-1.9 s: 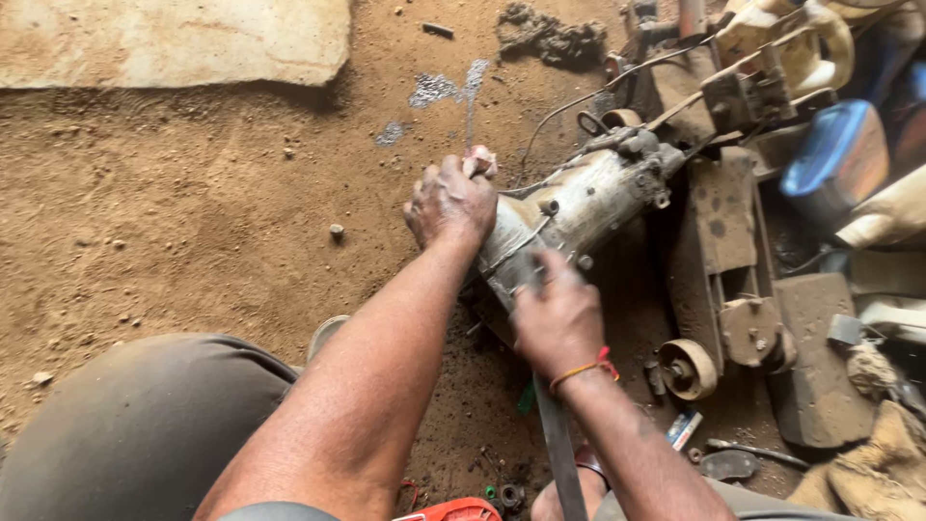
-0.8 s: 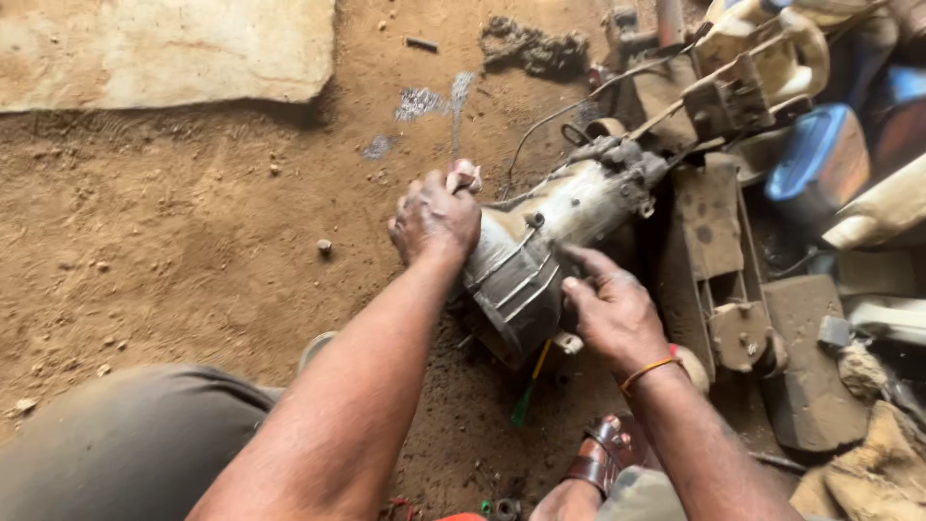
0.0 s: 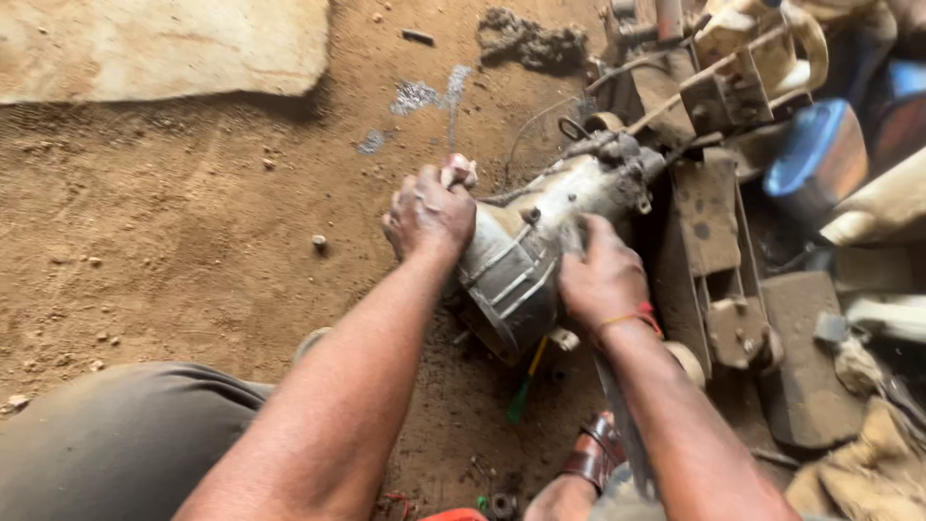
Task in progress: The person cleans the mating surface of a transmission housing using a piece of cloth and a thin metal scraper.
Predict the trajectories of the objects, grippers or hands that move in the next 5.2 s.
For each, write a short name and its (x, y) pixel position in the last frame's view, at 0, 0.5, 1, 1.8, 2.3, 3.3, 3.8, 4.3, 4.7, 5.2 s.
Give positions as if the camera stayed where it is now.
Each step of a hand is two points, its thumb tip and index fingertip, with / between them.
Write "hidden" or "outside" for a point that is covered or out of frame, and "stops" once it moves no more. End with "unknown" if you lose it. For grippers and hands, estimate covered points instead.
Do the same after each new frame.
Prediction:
long thin metal scraper blade: (613, 394) (682, 341) (658, 362) (674, 347) (614, 382) (564, 248) (563, 227) (539, 227) (549, 220) (546, 224)
right hand: (573, 258)/(580, 225) (572, 275)/(572, 246) (550, 264)/(545, 246) (555, 263)/(556, 245) (553, 247)/(551, 237) (556, 252)/(563, 234) (551, 228)/(553, 213) (538, 235)/(546, 219) (547, 231)/(550, 220) (553, 234)/(555, 224)

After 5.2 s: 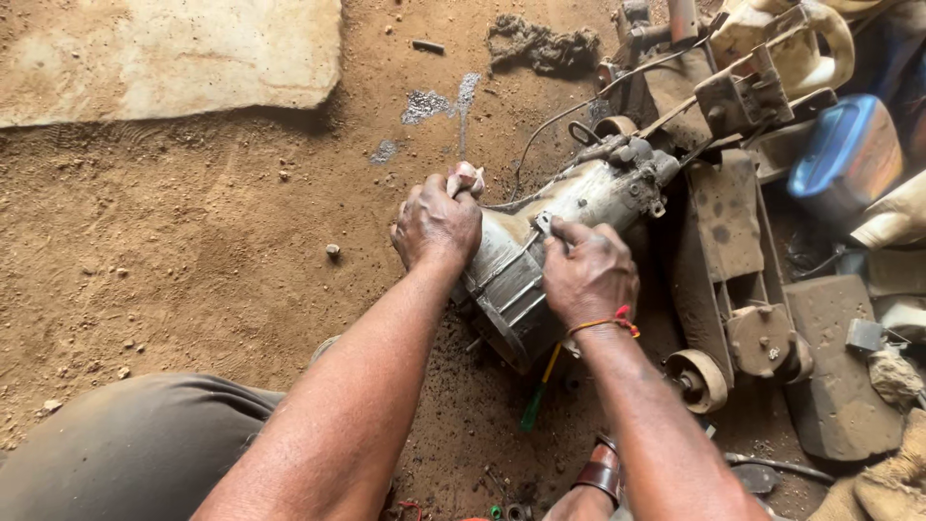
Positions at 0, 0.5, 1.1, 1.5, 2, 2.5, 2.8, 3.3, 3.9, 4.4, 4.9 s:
small pink cloth rag: (466, 178) (465, 181) (463, 178) (464, 176) (462, 177) (461, 177) (460, 177) (446, 174) (456, 175) stops
long thin metal scraper blade: (550, 229) (564, 242) (678, 356) (693, 350) (670, 340) (694, 354) (695, 354) (533, 217) (550, 220) (540, 243) (545, 234)

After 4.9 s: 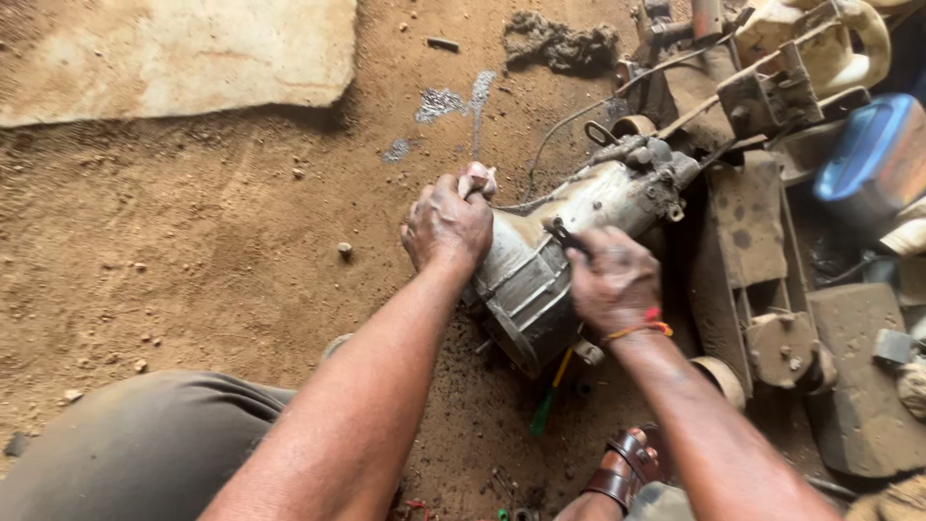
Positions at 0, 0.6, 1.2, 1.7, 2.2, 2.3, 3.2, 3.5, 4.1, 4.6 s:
small pink cloth rag: (477, 179) (479, 178) (473, 177) (471, 179) (478, 181) (477, 180) (537, 187) (566, 264) (576, 227) (616, 238)
long thin metal scraper blade: (567, 239) (573, 206) (682, 284) (717, 290) (706, 316) (744, 309) outside outside outside outside
left hand: (471, 192)/(457, 185) (473, 191)/(454, 182) (466, 194)/(451, 186) (465, 192)/(450, 185) (471, 192)/(455, 184) (470, 194)/(454, 186) (549, 189)/(541, 183) (577, 250)/(540, 245) (551, 311)/(520, 297) (590, 243)/(610, 215)
right hand: (576, 245)/(579, 238) (579, 218)/(573, 206) (591, 239)/(586, 225) (622, 250)/(613, 237) (576, 246)/(578, 233) (594, 259)/(602, 234) outside outside outside outside

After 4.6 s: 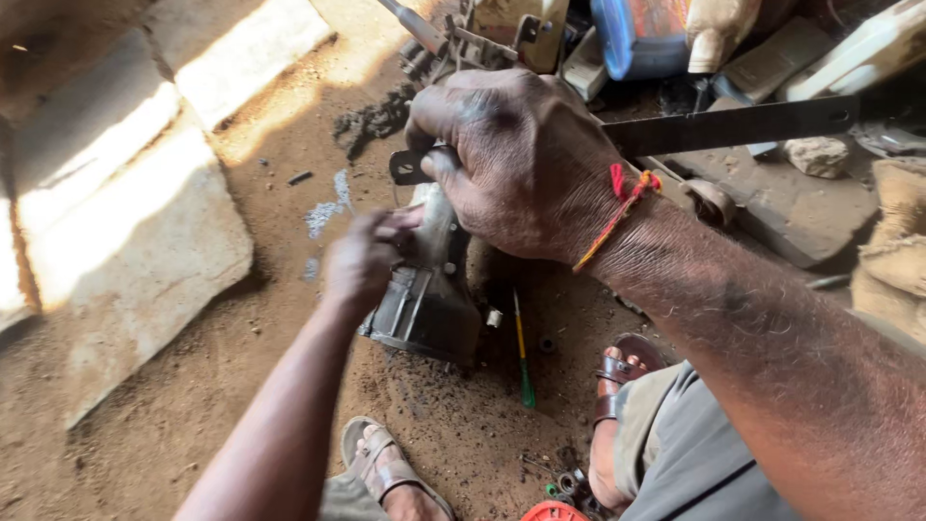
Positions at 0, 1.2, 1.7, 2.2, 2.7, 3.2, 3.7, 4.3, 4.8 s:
small pink cloth rag: (405, 224) (391, 266) (373, 281) (360, 262) (390, 267) (312, 260) (339, 258) (362, 259) (257, 252)
long thin metal scraper blade: (629, 139) (667, 149) (642, 142) (428, 258) (509, 321) (419, 271) (426, 247) (396, 280) (411, 264)
left hand: (383, 244)/(392, 212) (386, 295)/(399, 271) (415, 336)/(375, 296) (335, 290)/(348, 261) (383, 290)/(389, 269) (272, 253)/(293, 256) (343, 274)/(356, 256) (356, 281)/(368, 279) (271, 258)/(287, 257)
right hand: (428, 159)/(433, 142) (453, 185)/(452, 171) (449, 195)/(450, 176) (452, 263)/(440, 241) (403, 292)/(390, 282) (433, 280)/(445, 281) (428, 275)/(431, 246) (404, 288)/(414, 292) (421, 273)/(429, 274)

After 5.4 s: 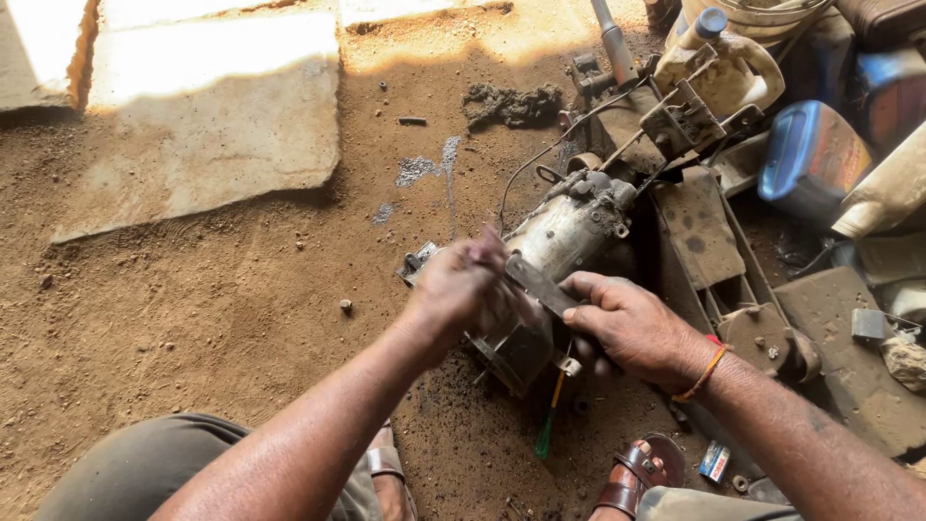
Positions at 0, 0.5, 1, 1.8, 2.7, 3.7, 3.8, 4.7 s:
grey metal transmission housing: (541, 258) (541, 258) (541, 258) (541, 258) (521, 257) (513, 237) (514, 239) (519, 232)
small pink cloth rag: (502, 282) (499, 270) (416, 208) (424, 249) (416, 226) hidden hidden hidden
long thin metal scraper blade: (557, 300) (637, 378) (580, 270) (698, 358) (704, 374) (599, 295) (609, 281) (575, 352)
left hand: (491, 265)/(498, 268) (499, 257)/(514, 239) (412, 222)/(426, 212) (465, 270)/(432, 243) (436, 231)/(432, 236) (420, 187)/(410, 206) (420, 185)/(410, 200) (422, 204)/(412, 214)
right hand: (567, 319)/(551, 315) (568, 303)/(545, 313) (594, 290)/(581, 253) (581, 322)/(571, 287) (579, 336)/(567, 291) (585, 310)/(596, 310) (582, 294)/(575, 303) (552, 308)/(548, 322)

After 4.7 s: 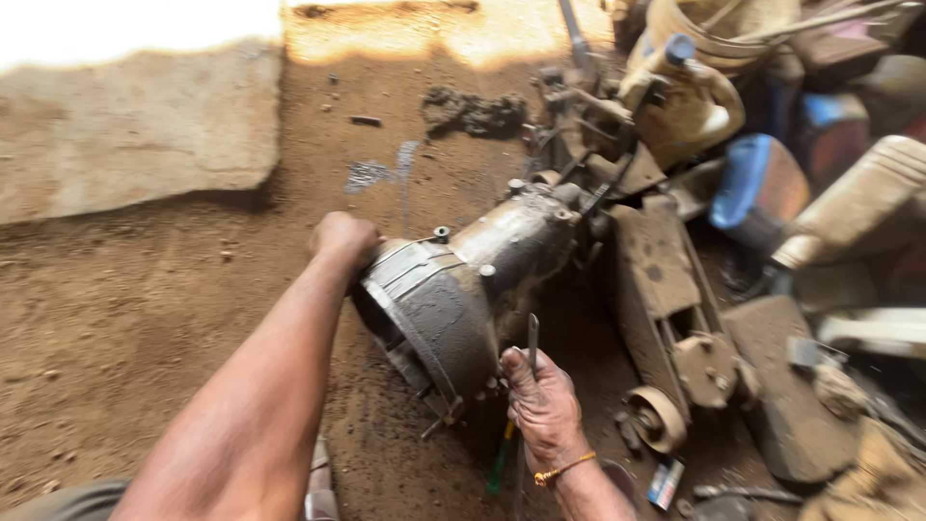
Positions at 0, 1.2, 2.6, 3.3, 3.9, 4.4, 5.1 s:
grey metal transmission housing: (475, 268) (473, 284) stops
long thin metal scraper blade: (527, 405) (522, 335) (643, 345) (627, 347) (640, 337) (622, 337) (600, 357)
left hand: (373, 229)/(362, 239) (376, 246)/(382, 245) (378, 247)/(386, 243) (389, 246)/(387, 246) (377, 244)/(382, 245) (379, 247)/(385, 247) (379, 252)/(386, 248)
right hand: (505, 357)/(500, 369) (522, 350)/(536, 301) (511, 310)/(512, 297) (494, 309)/(495, 297) (501, 310)/(500, 298) (495, 309)/(495, 294) (483, 313)/(478, 290)

